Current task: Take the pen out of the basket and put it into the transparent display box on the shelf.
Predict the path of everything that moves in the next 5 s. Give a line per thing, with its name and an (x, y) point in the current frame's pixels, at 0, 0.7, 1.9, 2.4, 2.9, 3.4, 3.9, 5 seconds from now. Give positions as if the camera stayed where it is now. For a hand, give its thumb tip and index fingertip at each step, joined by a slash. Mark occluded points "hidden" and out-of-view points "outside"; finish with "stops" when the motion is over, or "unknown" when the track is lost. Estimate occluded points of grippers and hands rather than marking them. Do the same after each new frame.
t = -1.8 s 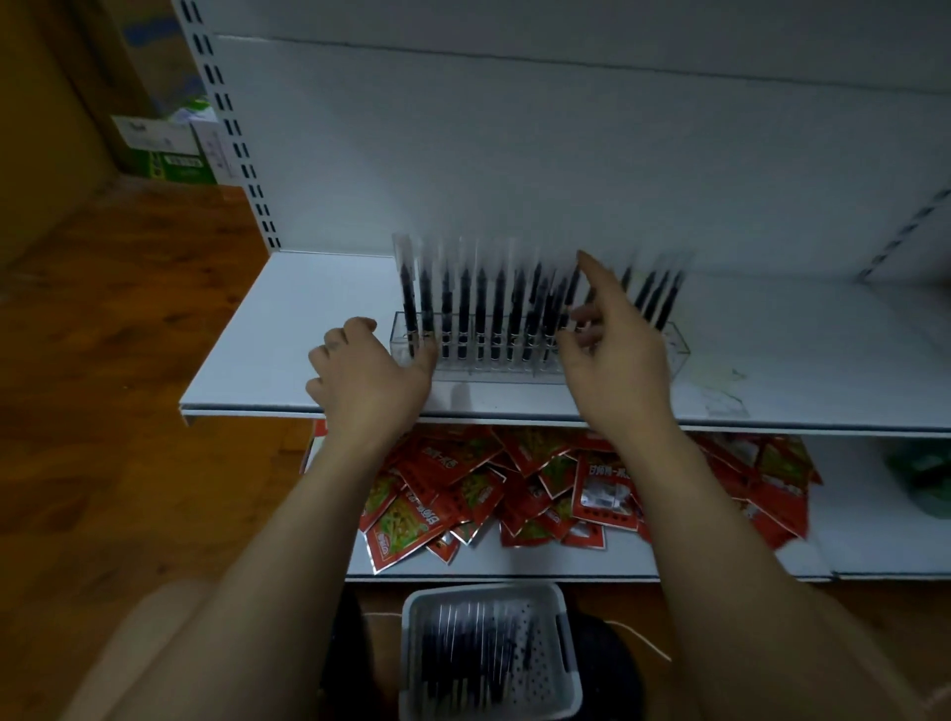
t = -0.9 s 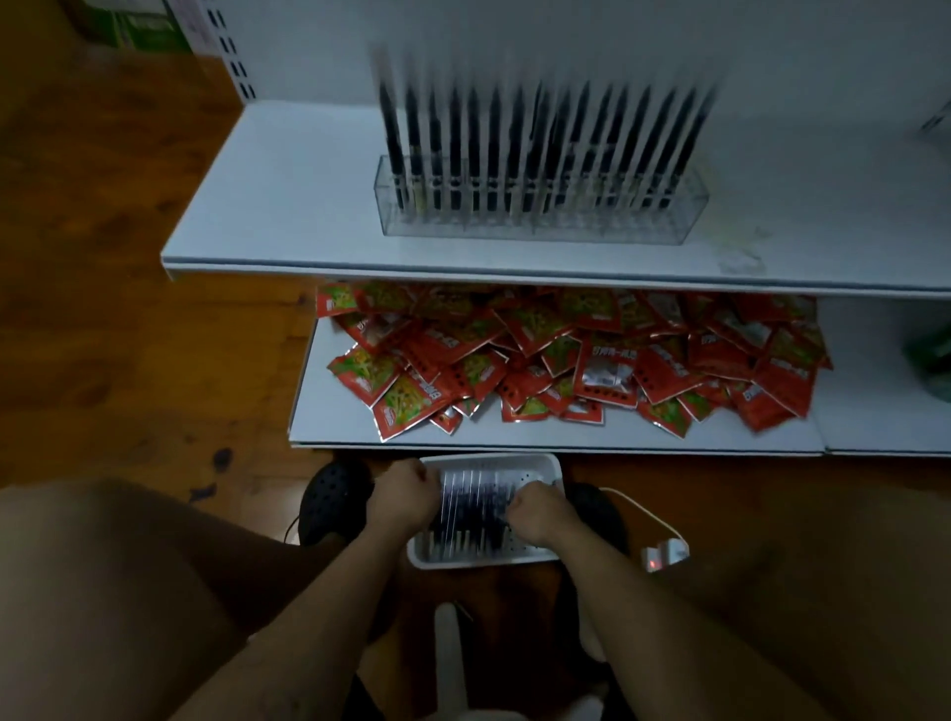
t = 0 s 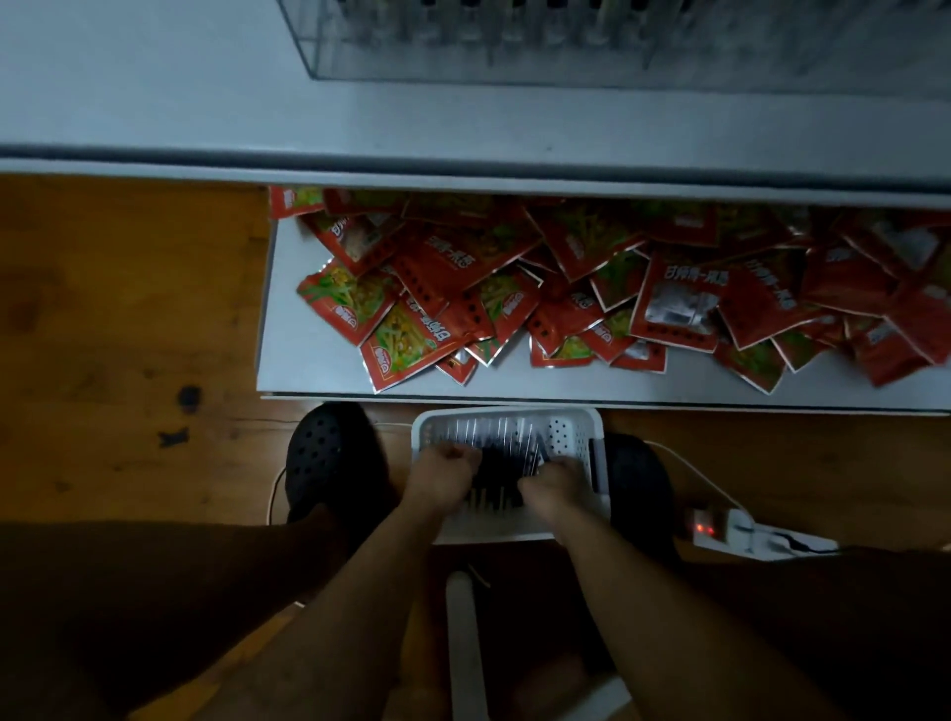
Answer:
black pen with clear cap: (541, 455) (548, 410) outside outside outside outside hidden hidden
left hand: (476, 451)/(480, 463) (493, 445)/(492, 455) outside outside (493, 467)/(462, 399) (484, 525)/(455, 481) (477, 486)/(474, 494) (514, 389)/(473, 339)
right hand: (525, 485)/(537, 480) (537, 497)/(550, 446) unknown

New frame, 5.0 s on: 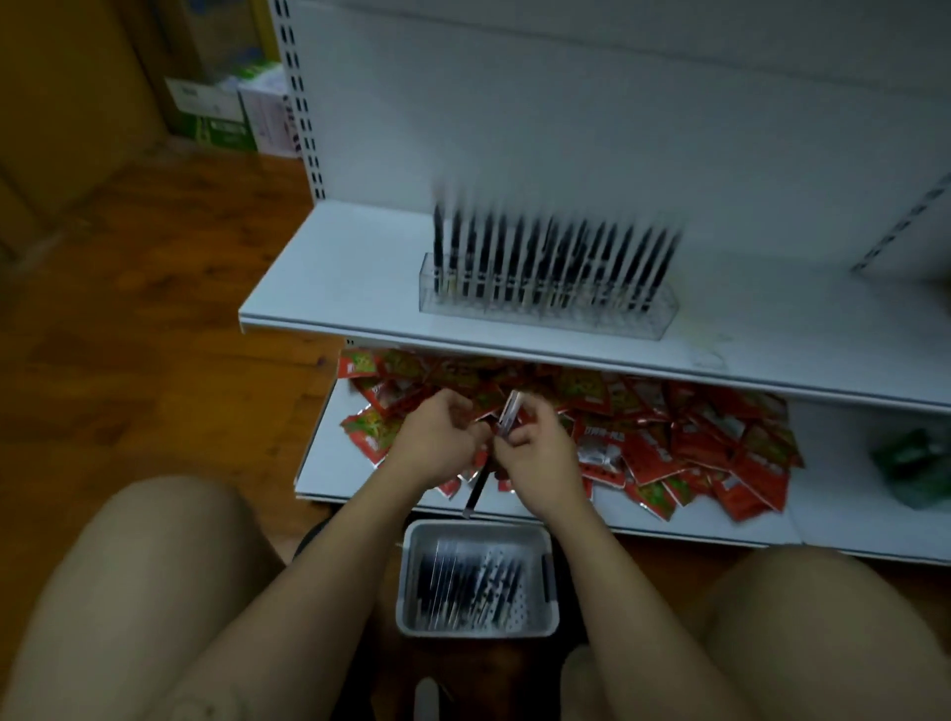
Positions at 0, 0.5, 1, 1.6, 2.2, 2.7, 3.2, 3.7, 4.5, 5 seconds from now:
black pen with clear cap: (490, 453) (632, 238) (599, 264) (595, 269) (595, 269) (595, 269) hidden hidden hidden hidden
black pen with clear cap: hidden hidden hidden hidden hidden hidden hidden (496, 540) (639, 227) (616, 253)
left hand: (488, 421)/(471, 406) (464, 252)/(408, 236) (475, 270)/(414, 246) (481, 307)/(419, 272) (467, 529)/(446, 511) (470, 542)/(455, 542) (464, 559)/(453, 562) (469, 517)/(456, 519) (473, 273)/(437, 261) (481, 264)/(425, 250)
right hand: (489, 437)/(504, 410) (633, 207)/(676, 150) (604, 225)/(615, 186) (602, 292)/(619, 226) (519, 525)/(522, 511) (487, 600)/(493, 612) (490, 575)/(499, 583) (496, 553)/(490, 542) (636, 229)/(689, 148) (631, 229)/(638, 190)

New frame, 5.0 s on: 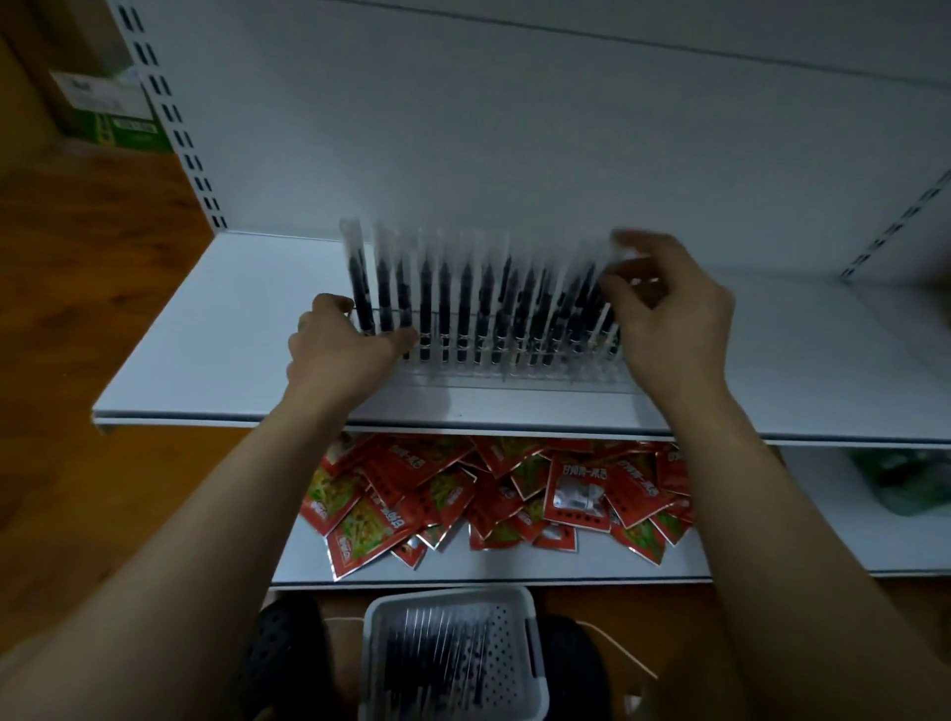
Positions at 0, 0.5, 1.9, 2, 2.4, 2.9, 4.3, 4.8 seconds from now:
black pen with clear cap: hidden hidden hidden hidden (467, 661) (455, 597) (610, 301) (598, 304)
left hand: (422, 323)/(351, 302) (416, 396)/(325, 333) (438, 665)/(425, 675) (434, 650)/(426, 652) (424, 625)/(419, 625) (444, 604)/(437, 602) (402, 324)/(337, 300) (400, 325)/(341, 322)
right hand: (611, 275)/(617, 225) (584, 357)/(580, 321) (468, 696)/(475, 650) (468, 694)/(475, 652) (475, 665)/(472, 678) (448, 642)/(441, 626) (651, 281)/(645, 219) (623, 315)/(633, 214)

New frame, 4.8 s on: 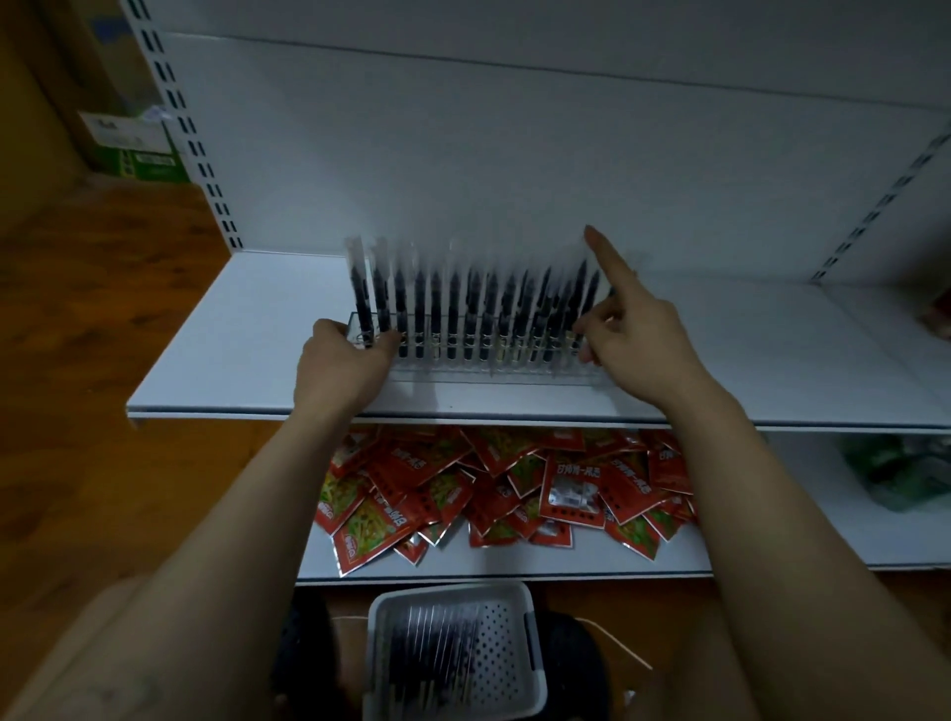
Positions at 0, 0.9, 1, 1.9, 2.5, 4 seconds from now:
left hand: (395, 325)/(343, 325) (393, 345)/(330, 330) (397, 374)/(339, 351) (408, 608)/(396, 607) (417, 641)/(406, 648) (398, 337)/(327, 309)
right hand: (591, 311)/(593, 221) (595, 355)/(592, 300) (575, 386)/(555, 357) (477, 656)/(485, 652) (448, 681)/(475, 650) (647, 253)/(705, 184)

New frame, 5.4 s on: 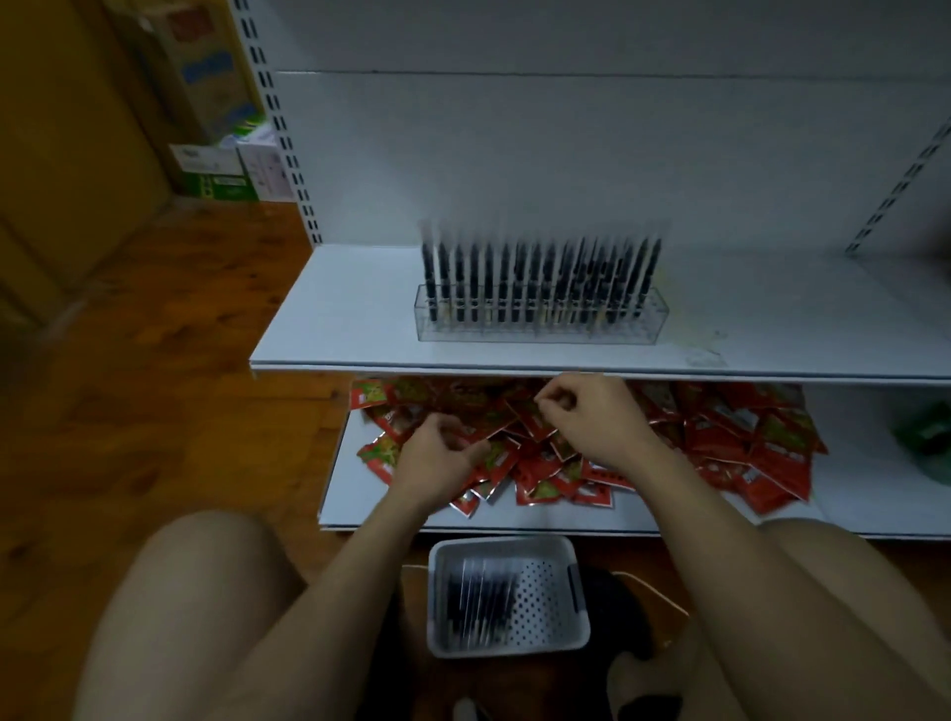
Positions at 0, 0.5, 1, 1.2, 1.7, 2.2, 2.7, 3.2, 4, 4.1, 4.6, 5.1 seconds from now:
black pen with clear cap: hidden hidden hidden hidden hidden (486, 618) (513, 564) (545, 421) (659, 243) (641, 266) (637, 282) (637, 282)
left hand: (490, 440)/(461, 423) (461, 578)/(444, 572) (469, 581)/(462, 587) (472, 578)/(468, 587) (460, 580)/(458, 583) (470, 573)/(470, 580) (478, 521)/(475, 531) (501, 401)/(491, 396) (463, 290)/(405, 274) (463, 292)/(406, 275) (464, 297)/(405, 278) (500, 483)/(477, 479)
right hand: (541, 400)/(534, 404) (525, 557)/(535, 579) (501, 618)/(504, 601) (482, 635)/(485, 630) (481, 581)/(494, 594) (480, 583)/(493, 598) (504, 574)/(508, 557) (532, 407)/(530, 403) (659, 221)/(681, 185) (650, 235)/(651, 215) (659, 279)/(655, 256) (526, 461)/(526, 482)

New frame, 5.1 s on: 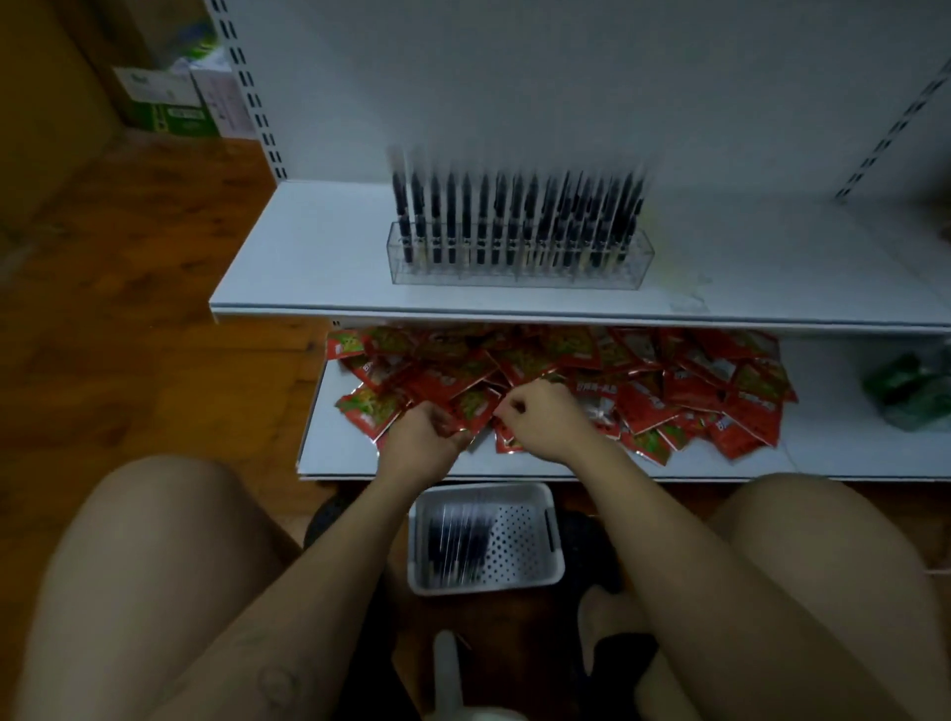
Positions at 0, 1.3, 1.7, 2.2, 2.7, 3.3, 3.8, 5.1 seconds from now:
black pen with clear cap: hidden hidden (436, 560) (453, 533) (462, 454) (697, 169) (645, 220) (639, 219)
left hand: (477, 429)/(454, 425) (405, 523)/(398, 520) (411, 525)/(404, 521) (432, 504)/(425, 503) (464, 413)/(452, 412) (436, 231)/(375, 218) (441, 233)/(409, 221) (439, 511)/(419, 509)
right hand: (504, 407)/(504, 429) (437, 581)/(436, 589) (425, 559)/(428, 554) (455, 524)/(446, 524) (458, 443)/(462, 389) (700, 140)/(748, 85) (651, 194)/(658, 152) (497, 532)/(481, 531)

